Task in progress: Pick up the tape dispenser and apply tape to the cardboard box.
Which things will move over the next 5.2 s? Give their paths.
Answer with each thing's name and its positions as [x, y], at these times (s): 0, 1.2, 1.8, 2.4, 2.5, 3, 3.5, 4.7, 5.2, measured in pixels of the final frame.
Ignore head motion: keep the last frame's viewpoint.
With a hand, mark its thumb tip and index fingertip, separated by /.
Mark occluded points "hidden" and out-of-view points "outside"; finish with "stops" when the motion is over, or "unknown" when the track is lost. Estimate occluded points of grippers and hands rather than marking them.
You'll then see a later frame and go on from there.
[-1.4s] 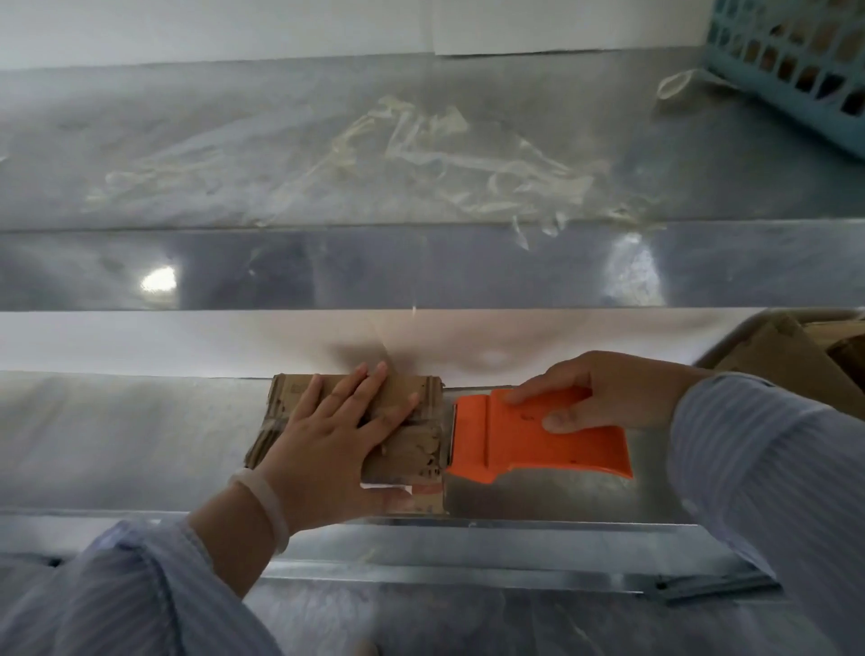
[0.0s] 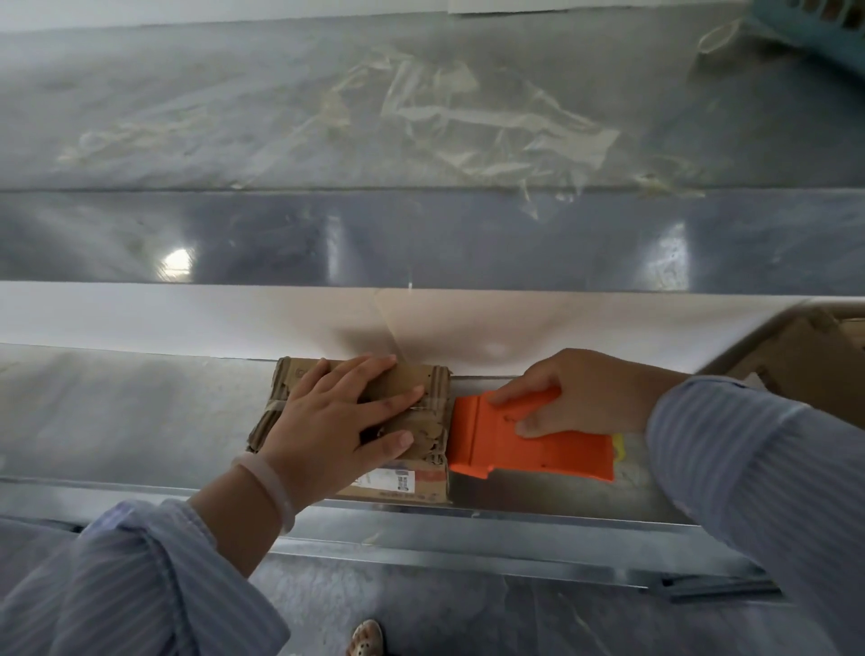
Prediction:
orange tape dispenser: [530, 436] [574, 431] [572, 423] [584, 435] stops
small cardboard box: [355, 429] [354, 428] [351, 431] [349, 432] [354, 431] [353, 427] [348, 427] [345, 427] [336, 426]
left hand: [406, 425]/[417, 390] [405, 427]/[419, 388] [404, 432]/[420, 377] [382, 396]/[383, 331] [379, 398]/[388, 341] [371, 404]/[383, 335] [314, 391]/[288, 363] [325, 457]/[349, 411] [306, 443]/[333, 401]
right hand: [508, 426]/[481, 398] [572, 451]/[549, 420] [589, 484]/[550, 404] [442, 400]/[440, 410] [448, 403]/[443, 413] [435, 404]/[446, 400] [409, 376]/[417, 386] [367, 455]/[371, 413] [381, 414]/[388, 392]

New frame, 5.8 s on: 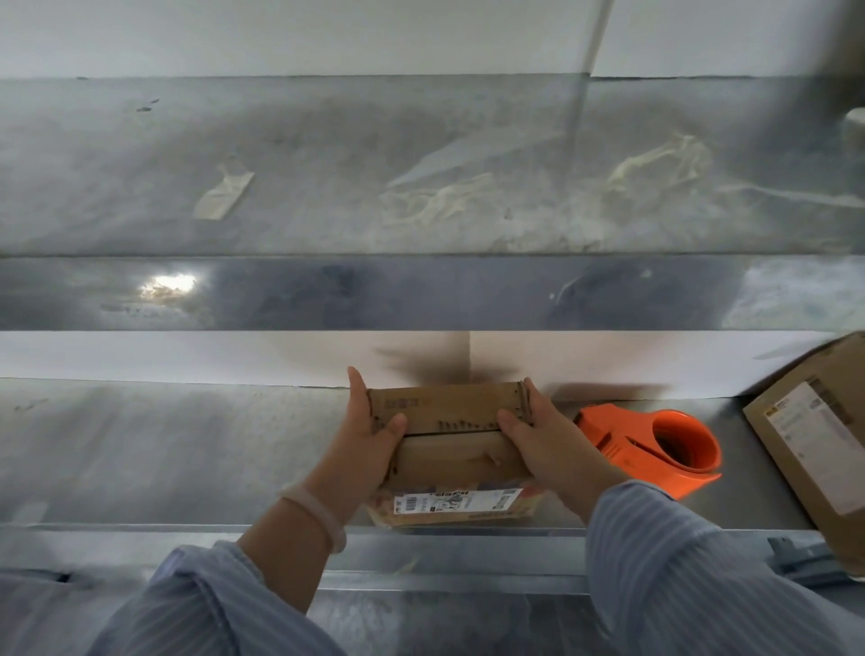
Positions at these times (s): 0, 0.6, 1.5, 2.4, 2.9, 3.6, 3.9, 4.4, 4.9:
orange tape dispenser: [651, 448] [651, 448] [622, 434] [619, 462] [604, 537] [572, 541] [562, 549] [575, 529] [569, 514]
small cardboard box: [450, 452] [443, 469] [429, 483] [494, 524] stops
left hand: [404, 408]/[349, 363] [348, 427]/[363, 411] [420, 545]/[398, 474] [487, 498]/[462, 428] [575, 425]/[628, 479] [563, 471]/[573, 462] [555, 457]/[558, 482] [556, 459]/[569, 449] [543, 433]/[577, 439]
right hand: [496, 407]/[505, 384] [540, 410]/[539, 398] [627, 447]/[647, 409] [627, 551]/[636, 501] outside/[630, 563] [634, 621]/[631, 573] [620, 615]/[624, 579] [624, 600]/[625, 559] [613, 606]/[612, 551]

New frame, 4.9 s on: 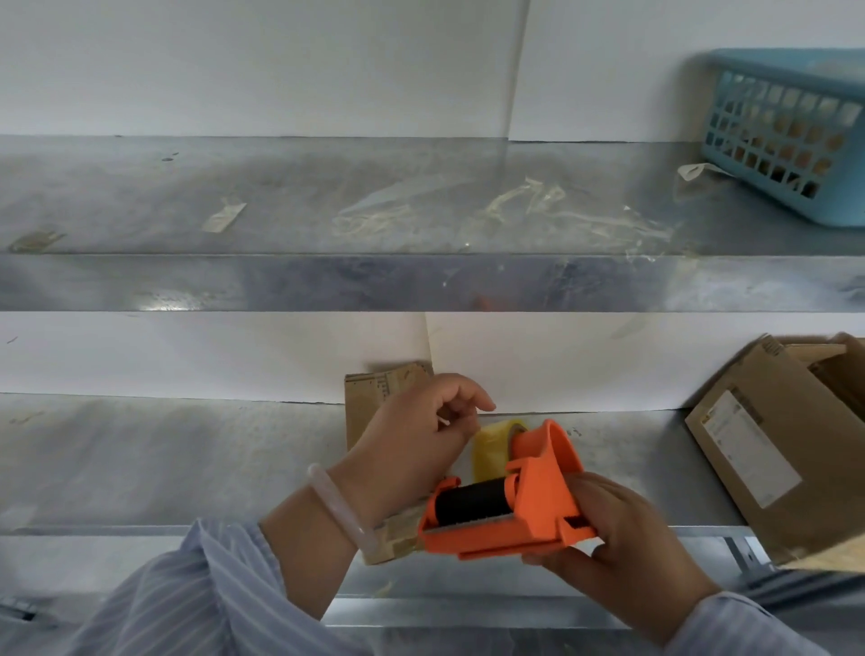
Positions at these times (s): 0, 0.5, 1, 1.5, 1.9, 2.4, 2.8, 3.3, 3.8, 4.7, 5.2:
orange tape dispenser: [511, 498] [539, 481] [540, 494] [547, 505] [583, 481] [583, 466] [576, 467] [575, 469] [570, 465] [566, 486] [551, 478]
left hand: [477, 416]/[499, 414] [491, 386]/[492, 362] [521, 388]/[522, 366] [493, 328]/[502, 315] [502, 418]/[536, 480] [578, 465]/[531, 398] [581, 558]/[538, 412] [579, 550]/[533, 434] [590, 546]/[543, 444] [520, 434]/[524, 425] [502, 416]/[518, 427]
right hand: [523, 547]/[533, 514] [541, 551]/[514, 495] [531, 577]/[525, 514] [562, 498]/[520, 475] [586, 474]/[528, 459] [584, 465]/[520, 461] [594, 464]/[513, 452] [664, 513]/[551, 467] [650, 501]/[541, 465] [634, 564]/[589, 425] [602, 542]/[585, 434]

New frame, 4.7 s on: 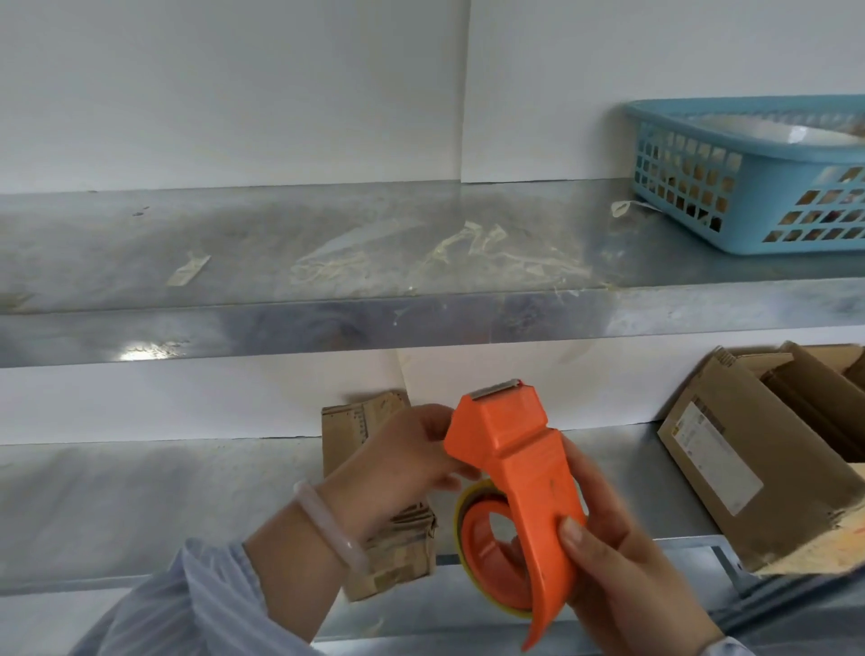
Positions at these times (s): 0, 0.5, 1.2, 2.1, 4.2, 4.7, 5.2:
orange tape dispenser: [520, 507] [508, 501] [496, 506] [509, 530] hidden hidden [524, 532]
small cardboard box: [377, 490] [377, 490] [377, 490] [377, 490] [377, 490] [383, 486] [394, 478]
left hand: [486, 458]/[490, 449] [468, 441]/[478, 452] [455, 409]/[460, 423] [371, 429]/[384, 435] unknown
right hand: [577, 578]/[543, 447] [553, 559]/[540, 455] [530, 541]/[523, 444] [531, 565]/[495, 476] unknown

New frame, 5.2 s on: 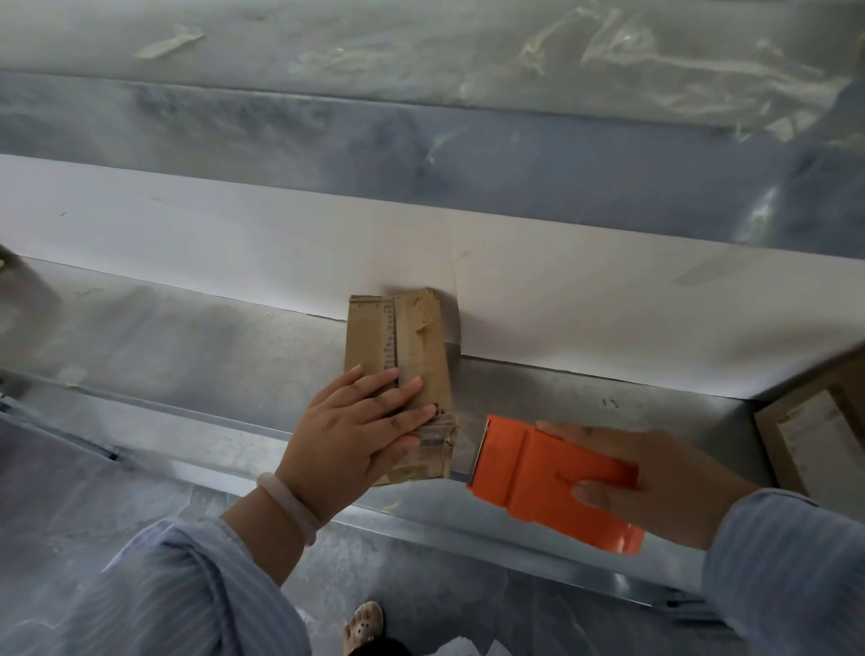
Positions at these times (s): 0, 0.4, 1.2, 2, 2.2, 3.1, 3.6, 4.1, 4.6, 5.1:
orange tape dispenser: [554, 482] [547, 492] [523, 502] [540, 512] [550, 519] [553, 507] [556, 561] [597, 425] [595, 422] [605, 427]
left hand: [415, 429]/[427, 400] [416, 427]/[428, 401] [415, 427]/[429, 400] [417, 426]/[428, 402] [417, 425]/[428, 401] [418, 425]/[430, 404] [416, 426]/[429, 403] [418, 421]/[431, 397] [420, 431]/[424, 383] [343, 413]/[347, 407]
right hand: [557, 486]/[532, 413] [545, 484]/[531, 423] [513, 478]/[501, 426] [528, 476]/[512, 437] [538, 484]/[525, 444] [526, 474]/[517, 433] [538, 543]/[520, 480] [589, 452]/[581, 393] [599, 456]/[602, 403] [483, 432]/[478, 423]

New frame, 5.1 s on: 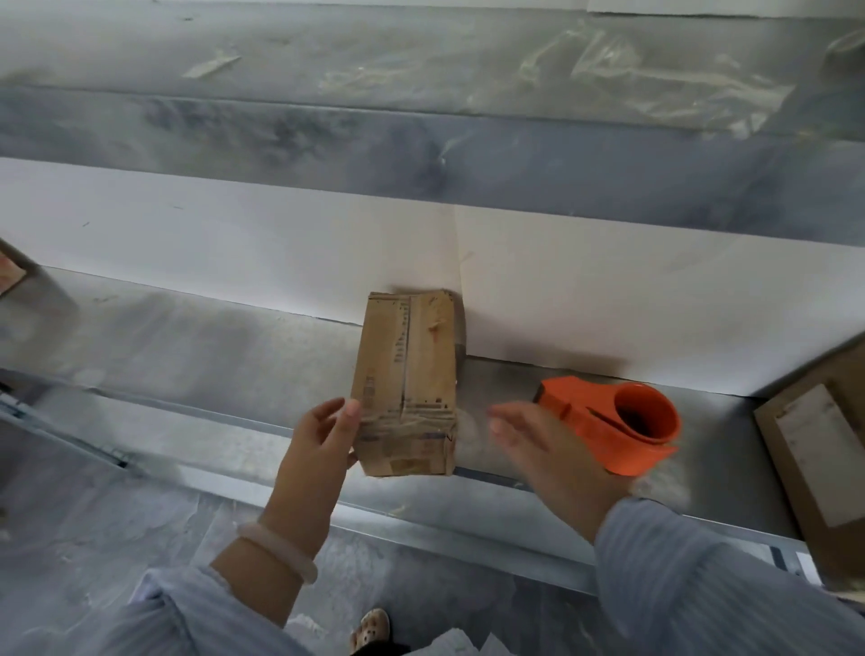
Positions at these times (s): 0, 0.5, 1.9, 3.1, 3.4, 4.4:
left hand: [355, 407]/[357, 404] [344, 419]/[377, 421] [368, 425]/[386, 385] [399, 406]/[386, 371] [377, 413]/[362, 365] [378, 430]/[387, 415]
right hand: [489, 425]/[484, 418] [459, 409]/[445, 412] [452, 424]/[431, 383] [418, 403]/[418, 380] [443, 410]/[450, 378] [435, 420]/[418, 401]

